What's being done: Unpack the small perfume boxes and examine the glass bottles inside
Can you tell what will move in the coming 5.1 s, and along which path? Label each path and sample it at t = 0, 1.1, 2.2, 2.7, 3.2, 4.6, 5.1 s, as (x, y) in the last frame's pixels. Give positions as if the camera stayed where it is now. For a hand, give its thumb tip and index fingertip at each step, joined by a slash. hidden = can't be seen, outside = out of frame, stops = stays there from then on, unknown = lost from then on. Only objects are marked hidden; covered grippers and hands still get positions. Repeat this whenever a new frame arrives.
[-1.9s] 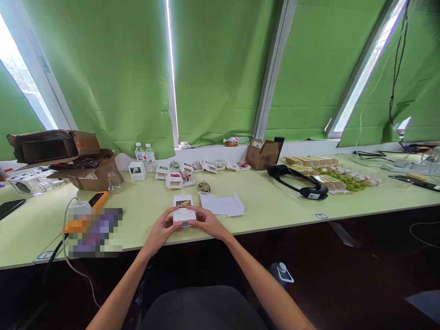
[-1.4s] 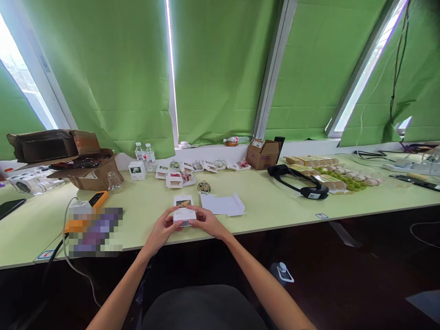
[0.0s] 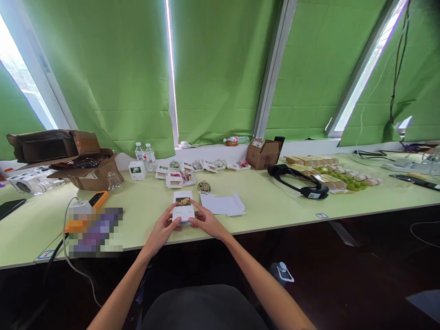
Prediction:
small white perfume box with picture: (183, 207) (181, 205) (178, 210) (177, 209) (176, 208) (156, 206) (156, 206)
flat white cardboard insert: (223, 204) (223, 204) (223, 204) (223, 204) (223, 204) (220, 210) (211, 213)
left hand: (179, 218)/(178, 203) (178, 217)/(175, 205) (191, 232)/(193, 218) (190, 231)/(191, 218) (190, 229)/(191, 215) (185, 229)/(187, 222) (190, 233)/(191, 213)
right hand: (191, 221)/(192, 200) (191, 221)/(188, 209) (191, 220)/(186, 215) (191, 221)/(186, 214) (191, 220)/(187, 214) (208, 223)/(210, 216) (200, 224)/(202, 219)

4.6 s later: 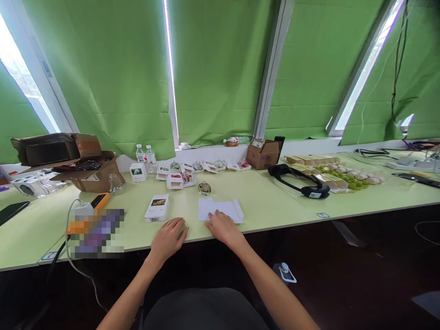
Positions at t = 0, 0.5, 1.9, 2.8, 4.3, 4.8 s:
flat white cardboard insert: (220, 211) (211, 213) (201, 212) (187, 207) (184, 211) (183, 209)
left hand: (186, 230)/(187, 223) (190, 233)/(191, 214) (189, 231)/(187, 213) (181, 223)/(177, 208) (175, 220)/(161, 204) (178, 220)/(178, 218)
right hand: (209, 224)/(211, 216) (201, 225)/(202, 220) (193, 231)/(194, 224) (198, 221)/(197, 212) (198, 214)/(195, 212) (199, 213)/(197, 212)

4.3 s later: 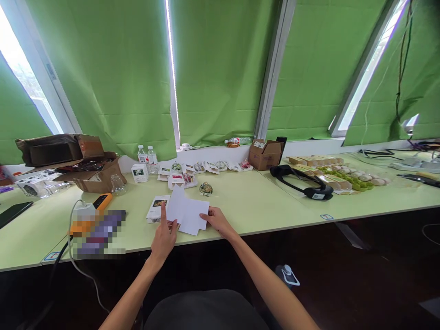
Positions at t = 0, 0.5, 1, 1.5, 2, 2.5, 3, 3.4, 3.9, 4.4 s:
flat white cardboard insert: (186, 212) (185, 210) (183, 211) (180, 215) (175, 211) stops
left hand: (177, 221)/(163, 205) (180, 221)/(180, 219) (181, 222)/(182, 217) (181, 226)/(176, 216) (178, 220)/(172, 210) stops

